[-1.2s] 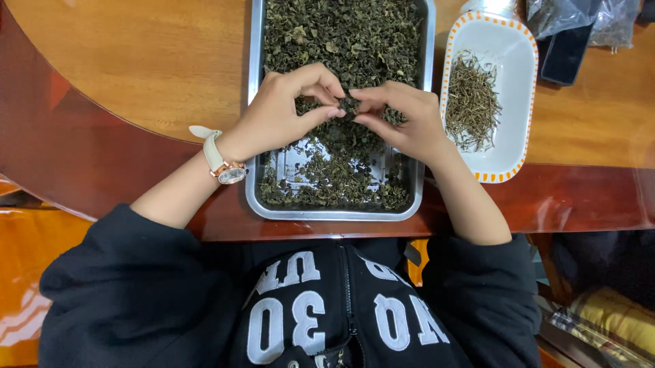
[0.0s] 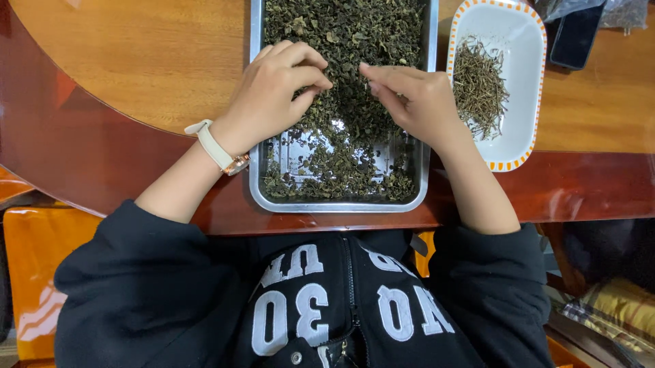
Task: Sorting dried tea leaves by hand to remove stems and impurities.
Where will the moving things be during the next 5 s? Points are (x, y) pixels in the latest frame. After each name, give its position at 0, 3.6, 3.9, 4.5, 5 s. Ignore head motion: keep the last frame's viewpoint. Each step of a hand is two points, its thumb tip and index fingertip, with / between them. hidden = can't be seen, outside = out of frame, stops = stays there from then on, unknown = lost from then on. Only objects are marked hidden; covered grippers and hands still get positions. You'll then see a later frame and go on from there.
thin brown tea stem: hidden (338, 123) (342, 142) (340, 133) (499, 79)
left hand: (320, 88)/(327, 88) (335, 126)/(332, 107) (336, 139)/(327, 125) (335, 136)/(322, 123) (336, 118)/(336, 118)
right hand: (375, 84)/(362, 68) (552, 163)/(551, 165) (390, 161)/(389, 164) (350, 114)/(360, 129) (504, 78)/(515, 74)

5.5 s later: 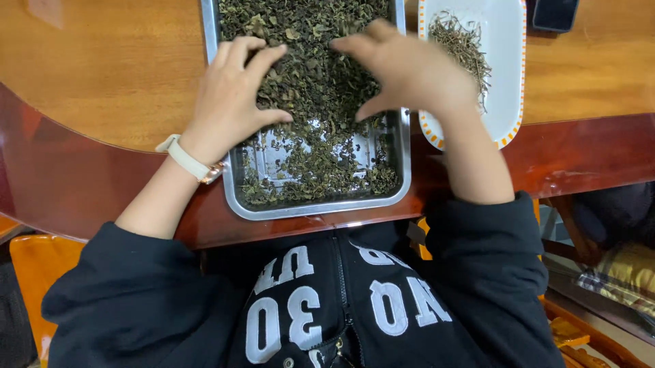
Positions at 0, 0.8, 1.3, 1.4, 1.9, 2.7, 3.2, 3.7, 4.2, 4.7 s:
thin brown tea stem: hidden hidden hidden hidden hidden hidden hidden (295, 101) (300, 104) (302, 90)
handful of dried tea leaves: (317, 87) (323, 128) (318, 88) (315, 69) hidden hidden hidden hidden hidden hidden
left hand: (293, 119)/(283, 47) (300, 149)/(320, 124) (298, 146)/(309, 130) (289, 121)/(301, 107) (295, 140)/(293, 130) (298, 165)/(295, 140) (297, 121)/(290, 117) (294, 106)/(295, 97) (298, 105)/(297, 99) (289, 93)/(302, 91)
right hand: (361, 122)/(334, 42) (360, 149)/(328, 110) (343, 145)/(318, 122) (345, 124)/(324, 89) (336, 125)/(326, 120) (350, 102)/(351, 109) (371, 84)/(375, 94) (508, 14)/(514, 13) (525, 29)/(531, 24) (437, 46)/(421, 39)

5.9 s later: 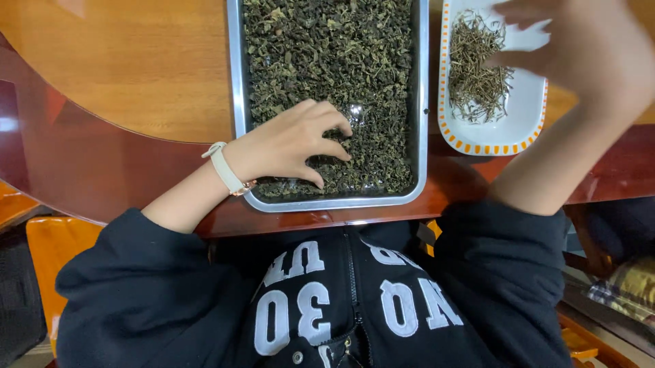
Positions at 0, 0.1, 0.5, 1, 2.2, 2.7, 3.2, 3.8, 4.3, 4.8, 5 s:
clump of dried tea leaf bits: hidden hidden hidden hidden (286, 178) (271, 175) (331, 177) (369, 160) (357, 155) (329, 95) (324, 72)
left hand: (321, 190)/(344, 159) (322, 180)/(346, 152) (299, 81)/(316, 85) (308, 79)/(308, 83) (300, 68)/(299, 65) (277, 55)/(300, 44) (279, 59)/(302, 50) (285, 62)/(303, 52) (288, 63)/(303, 56) (288, 63)/(304, 56) (289, 60)/(303, 50)
right hand: (488, 63)/(501, 18) (442, 104)/(436, 60) (372, 179)/(326, 133) (359, 167)/(328, 172) (294, 169)/(261, 158) (268, 201)/(263, 190) (333, 194)/(331, 189) (377, 190)/(369, 175) (361, 176)/(352, 165) (332, 105)/(328, 103) (329, 79)/(317, 69)

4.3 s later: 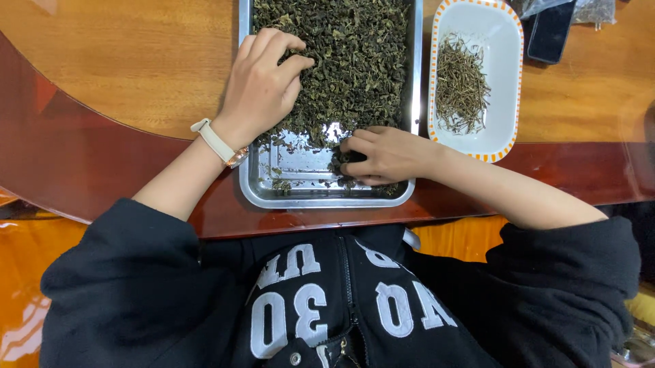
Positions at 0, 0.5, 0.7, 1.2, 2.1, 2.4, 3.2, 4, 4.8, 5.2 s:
clump of dried tea leaf bits: (350, 159) (326, 102) (323, 80) (331, 32) hidden hidden hidden hidden hidden hidden
left hand: (291, 69)/(307, 63) (292, 69)/(308, 63) (294, 66)/(307, 58) (293, 138)/(293, 113) (294, 92)/(308, 71) (278, 56)/(278, 50) (286, 60)/(281, 59) (315, 122)/(317, 91) (295, 112)/(294, 92) (291, 57)/(283, 75)
right hand: (354, 180)/(345, 169) (328, 111)/(325, 109) (326, 87)/(317, 77) (325, 35)/(321, 23) (366, 84)/(357, 32) (354, 125)/(331, 106) (379, 72)/(367, 72) (335, 122)/(320, 85) (343, 150)/(343, 130) (357, 112)/(346, 106)

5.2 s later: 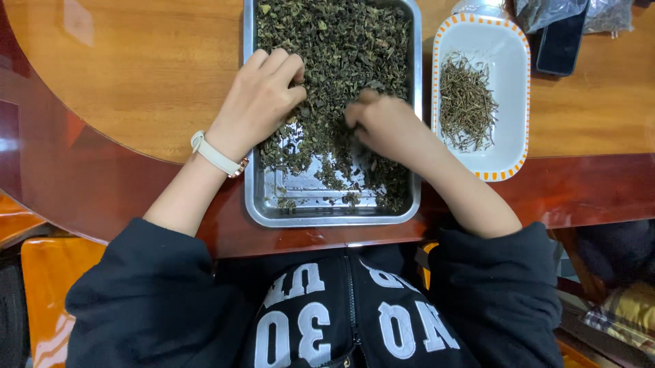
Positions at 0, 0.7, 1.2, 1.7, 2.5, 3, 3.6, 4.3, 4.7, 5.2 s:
left hand: (298, 84)/(291, 100) (306, 135)/(314, 108) (312, 113)/(310, 119) (333, 156)/(339, 154) (378, 115)/(384, 112) (346, 115)/(349, 115) (320, 71)/(327, 69) (328, 75)/(326, 75) (320, 89)/(330, 88) (328, 78)/(334, 80)
right hand: (364, 131)/(353, 126) (345, 134)/(334, 97) (380, 147)/(363, 120) (394, 255)/(363, 207) (411, 107)/(396, 102) (384, 95)/(379, 99) (403, 190)/(384, 198) (377, 151)/(358, 147) (333, 174)/(310, 161) (366, 118)/(349, 98)

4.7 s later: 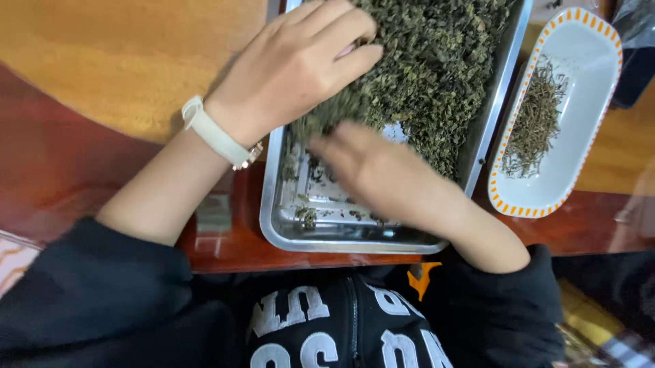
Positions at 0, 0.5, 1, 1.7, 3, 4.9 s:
left hand: (348, 43)/(367, 46) (369, 30)/(378, 37) (353, 27)/(388, 34) (358, 52)/(353, 84) (344, 85)/(335, 105) (341, 73)/(343, 95)
right hand: (336, 163)/(309, 141) (403, 103)/(390, 69) (375, 160)/(355, 151) (432, 121)/(415, 72) (401, 135)/(415, 152) (520, 135)/(526, 130)

